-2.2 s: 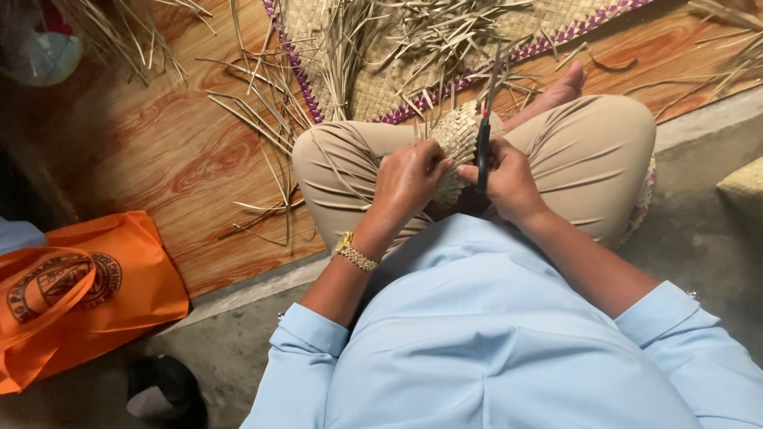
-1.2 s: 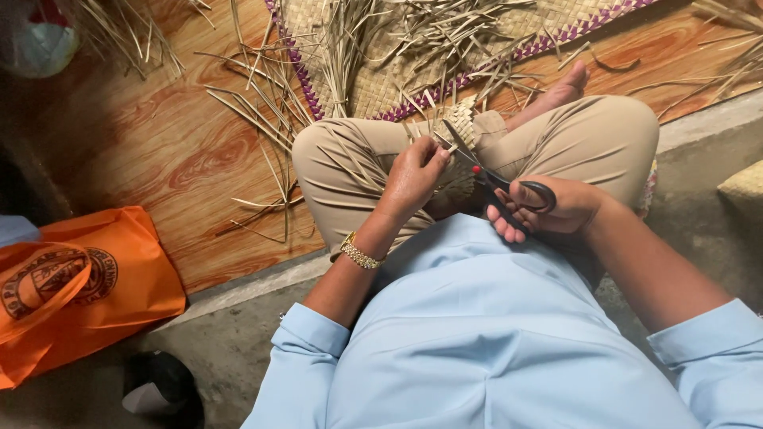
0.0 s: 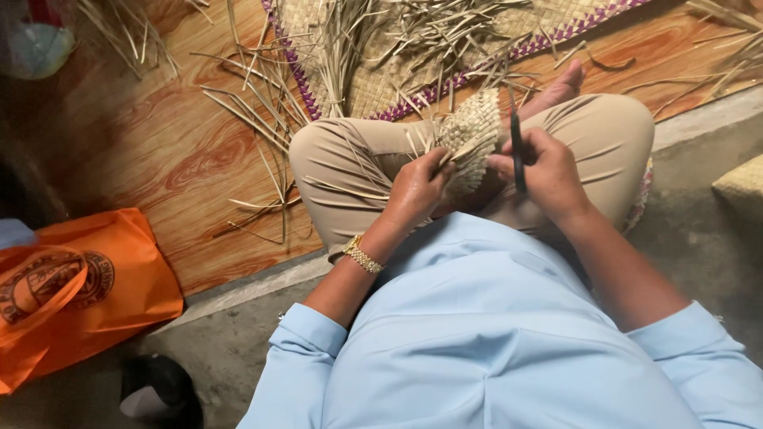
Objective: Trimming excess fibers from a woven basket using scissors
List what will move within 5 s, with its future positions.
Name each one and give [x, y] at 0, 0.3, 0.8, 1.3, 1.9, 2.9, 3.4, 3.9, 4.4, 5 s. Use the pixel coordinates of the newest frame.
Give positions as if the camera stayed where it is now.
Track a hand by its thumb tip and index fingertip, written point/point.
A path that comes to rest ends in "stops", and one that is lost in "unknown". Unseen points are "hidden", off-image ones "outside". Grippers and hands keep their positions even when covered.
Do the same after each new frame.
black-handled scissors: [515, 124] [529, 102] [509, 120] [509, 134] [506, 186] [478, 175] [467, 166] [519, 113] [494, 117] [511, 145]
small woven straw basket: [471, 141] [472, 146] [460, 148] [466, 140] [445, 125] [448, 129] [451, 127] [476, 131] [462, 132] [461, 129]
left hand: [455, 166]/[451, 161] [446, 169]/[450, 166] [451, 178]/[445, 170] [457, 172]/[451, 165] [449, 149]/[442, 156] [448, 159]/[446, 164] [444, 157]/[445, 161] [449, 170]/[446, 169] [461, 164]/[460, 161] [451, 157]/[452, 158]
right hand: [489, 161]/[505, 151] [471, 147]/[495, 139] [460, 166]/[482, 149] [478, 162]/[496, 149] [523, 219]/[520, 227] [493, 199]/[498, 215] [482, 191]/[491, 206] [493, 153]/[513, 136] [472, 153]/[491, 145] [499, 184]/[508, 193]

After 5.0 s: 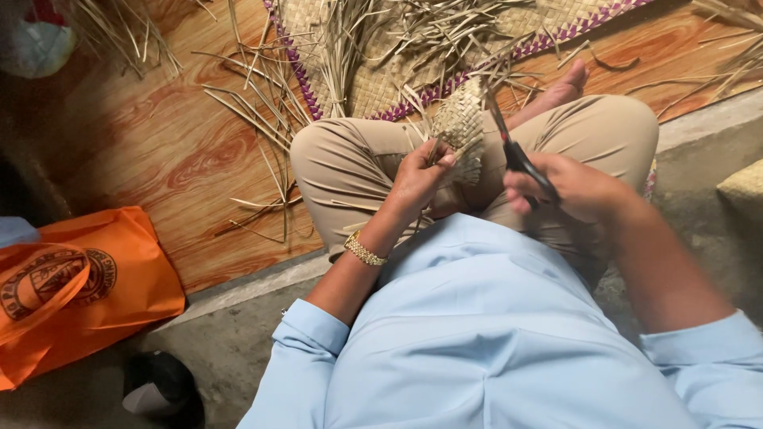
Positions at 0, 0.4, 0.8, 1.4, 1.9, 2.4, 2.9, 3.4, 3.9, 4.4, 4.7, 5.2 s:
black-handled scissors: [510, 145] [512, 194] [490, 176] [478, 160] [484, 110] [505, 182] [498, 191] [478, 165] [472, 162] [506, 117] [485, 103] [511, 157]
small woven straw basket: [460, 129] [456, 124] [455, 125] [449, 126] [450, 125] [451, 116] [452, 119] [446, 122] [446, 123] [446, 122] [447, 132] [461, 142]
left hand: [451, 157]/[452, 159] [448, 153]/[444, 159] [451, 152]/[451, 159] [445, 154]/[445, 162] [442, 153]/[438, 157] [431, 145]/[431, 154] [435, 147]/[433, 159] [443, 155]/[442, 164] [442, 152]/[439, 162] [435, 149]/[435, 159] [436, 149]/[433, 158] [442, 136]/[440, 149]
right hand: [499, 185]/[508, 194] [539, 224]/[530, 236] [507, 197]/[505, 220] [486, 185]/[496, 199] [461, 154]/[476, 143] [526, 215]/[530, 220] [519, 222]/[517, 234] [498, 183]/[494, 208] [491, 178]/[490, 199] [481, 165]/[500, 136] [463, 148]/[474, 137] [540, 189]/[514, 202]

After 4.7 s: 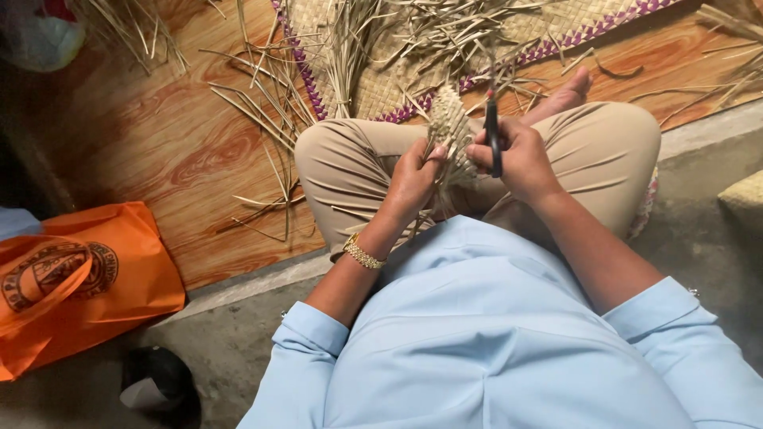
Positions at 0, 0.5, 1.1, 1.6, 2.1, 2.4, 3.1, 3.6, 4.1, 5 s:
black-handled scissors: [491, 105] [516, 159] [507, 180] [496, 172] [511, 173] [532, 127] [516, 187] [517, 210] [505, 191] [508, 176]
small woven straw basket: [452, 133] [466, 144] [477, 154] [479, 155] [487, 158] [488, 162] [474, 155] [469, 151] [476, 151] [470, 152]
left hand: [441, 149]/[438, 159] [448, 137]/[445, 150] [462, 153]/[464, 162] [465, 157]/[464, 169] [461, 159]/[463, 168] [462, 162]/[463, 169] [472, 175]/[461, 168] [462, 160]/[447, 165] [479, 176]/[466, 175] [467, 172]/[457, 164]
right hand: [468, 150]/[479, 139] [544, 191]/[517, 204] [542, 188]/[515, 228] [525, 179]/[502, 218] [509, 206]/[516, 211] [505, 173]/[542, 151] [516, 225]/[524, 228] [544, 242]/[541, 254] [520, 212]/[518, 236] [512, 209]/[519, 224]

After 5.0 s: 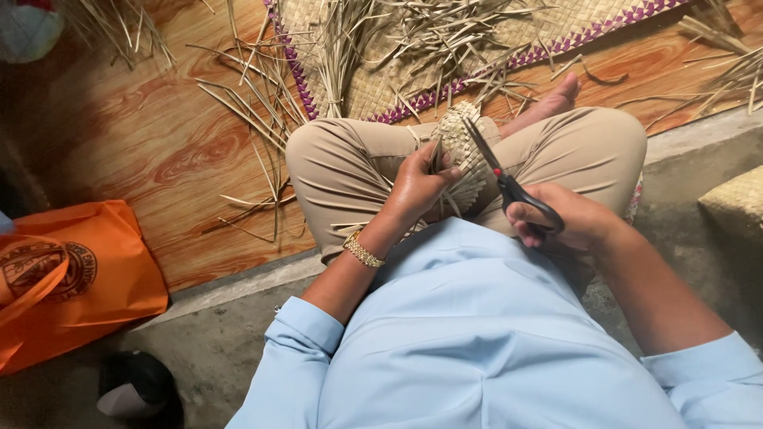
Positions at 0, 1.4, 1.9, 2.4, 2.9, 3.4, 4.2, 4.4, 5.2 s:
black-handled scissors: [501, 176] [487, 183] [532, 129] [525, 114] [497, 126] [505, 204] [478, 178] [476, 174] [509, 191]
small woven straw basket: [463, 153] [461, 148] [474, 157] [469, 156] [459, 155] [455, 142] [450, 141] [470, 147] [461, 143]
left hand: [460, 173]/[449, 165] [463, 166]/[449, 162] [451, 173]/[457, 167] [463, 192]/[450, 183] [460, 173]/[459, 172] [448, 158]/[446, 163] [448, 160]/[448, 163] [454, 171]/[442, 165] [460, 179]/[446, 177]
right hand: [504, 209]/[511, 224] [500, 201]/[498, 230] [496, 172]/[529, 149] [481, 158]/[499, 145] [485, 174]/[508, 158] [531, 233]/[524, 248] [492, 195]/[490, 219] [493, 194]/[495, 216] [530, 227]/[517, 233]

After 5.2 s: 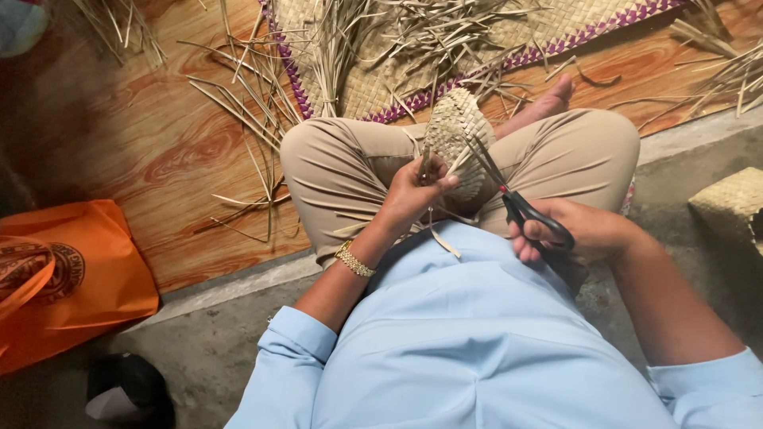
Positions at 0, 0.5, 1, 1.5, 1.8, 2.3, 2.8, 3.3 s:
black-handled scissors: [505, 192] [502, 205] [484, 186] [475, 175] [488, 180] [498, 196] [478, 179] [499, 172]
small woven straw basket: [458, 143] [448, 142] [447, 144] [443, 142] stops
left hand: [457, 180]/[443, 177] [447, 168]/[441, 165] [448, 173]/[446, 173] [443, 168]/[441, 168] [434, 160]/[435, 164] [436, 159]/[436, 161] [441, 163]/[441, 165] [432, 159]/[433, 160]
right hand: [526, 228]/[513, 234] [522, 236]/[517, 246] [504, 205]/[496, 230] [497, 189]/[488, 218] [510, 205]/[505, 225] [525, 213]/[516, 239] [501, 194]/[494, 223] [515, 198]/[509, 218]

